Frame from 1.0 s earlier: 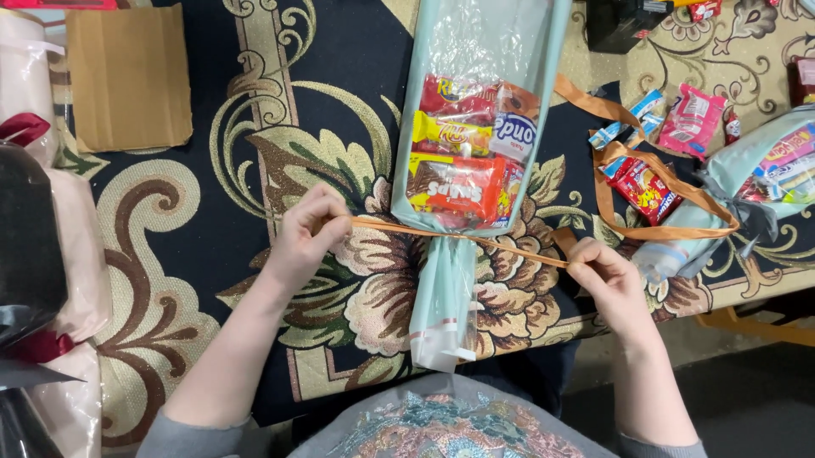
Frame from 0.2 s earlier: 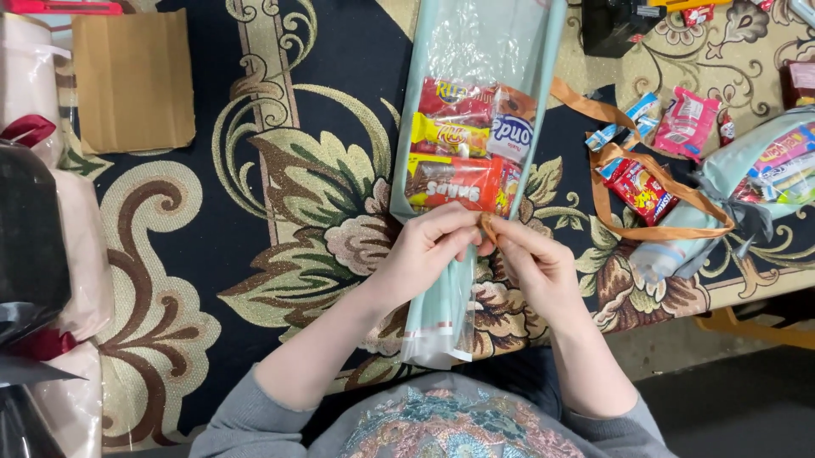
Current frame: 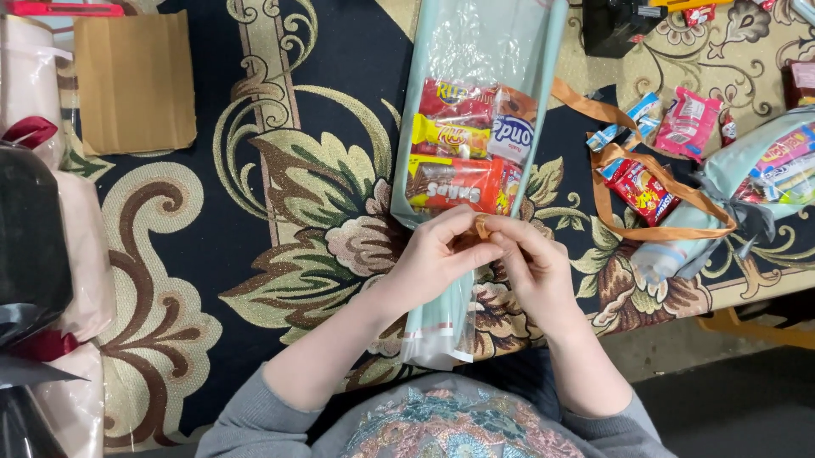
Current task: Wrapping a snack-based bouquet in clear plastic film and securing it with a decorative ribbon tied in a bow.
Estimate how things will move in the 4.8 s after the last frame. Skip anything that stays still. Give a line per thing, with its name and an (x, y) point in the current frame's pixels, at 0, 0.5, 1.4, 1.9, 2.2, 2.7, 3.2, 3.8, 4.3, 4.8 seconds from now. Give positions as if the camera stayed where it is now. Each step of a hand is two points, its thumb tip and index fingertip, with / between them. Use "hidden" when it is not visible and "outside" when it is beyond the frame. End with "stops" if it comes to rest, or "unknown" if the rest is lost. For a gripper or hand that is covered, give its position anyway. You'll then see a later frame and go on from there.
snack bouquet in mint paper and clear film: (466, 146) (466, 146) (466, 146) (466, 146) (466, 146) (466, 146) (466, 146) (494, 153) (458, 160) (568, 132)
orange satin ribbon: (483, 229) (489, 236) (475, 247) (473, 243) (462, 241) (457, 242) (459, 241) (498, 260) (597, 196) outside
left hand: (498, 237)/(504, 238) (487, 223)/(481, 246) (472, 235)/(485, 237) (454, 239)/(468, 233) (404, 232)/(414, 229) (380, 226)/(390, 227) (377, 210)/(382, 192) (418, 180)/(403, 160) (424, 210)/(434, 173) (428, 274)/(421, 218)
right hand: (499, 235)/(488, 215) (492, 232)/(487, 225) (483, 245)/(479, 243) (494, 243)/(490, 245) (523, 244)/(522, 252) (530, 254)/(530, 261) (545, 234)/(536, 232) (564, 202)/(564, 177) (467, 283)/(478, 215) (701, 133)/(632, 86)

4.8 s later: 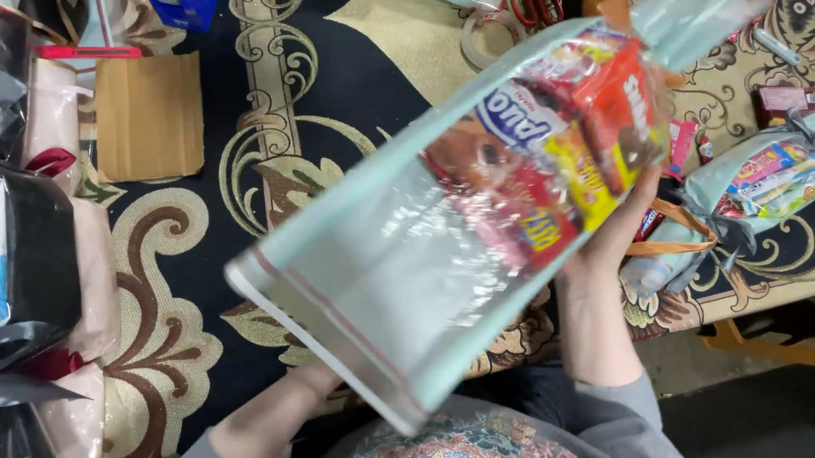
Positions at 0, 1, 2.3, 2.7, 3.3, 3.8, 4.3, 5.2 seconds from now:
snack bouquet in mint paper and clear film: (541, 159) (467, 210) (465, 201) (465, 201) (467, 208) (472, 209) (488, 188) (446, 159)
orange satin ribbon: (624, 23) (470, 98) (464, 106) (464, 106) (471, 99) (480, 90) (507, 71) (438, 16)
left hand: (419, 293)/(412, 240) (414, 122)/(429, 144) (446, 153)/(451, 124) (468, 166)/(468, 122) (421, 131)/(420, 130) (413, 124)/(428, 138) (421, 111)/(451, 137) (366, 97)/(421, 104)
right hand: (659, 158)/(599, 117) (549, 146)/(511, 157) (555, 147)/(544, 129) (571, 150)/(582, 128) (544, 141)/(530, 142) (551, 132)/(508, 127) (562, 121)/(519, 115) (493, 158)/(538, 106)

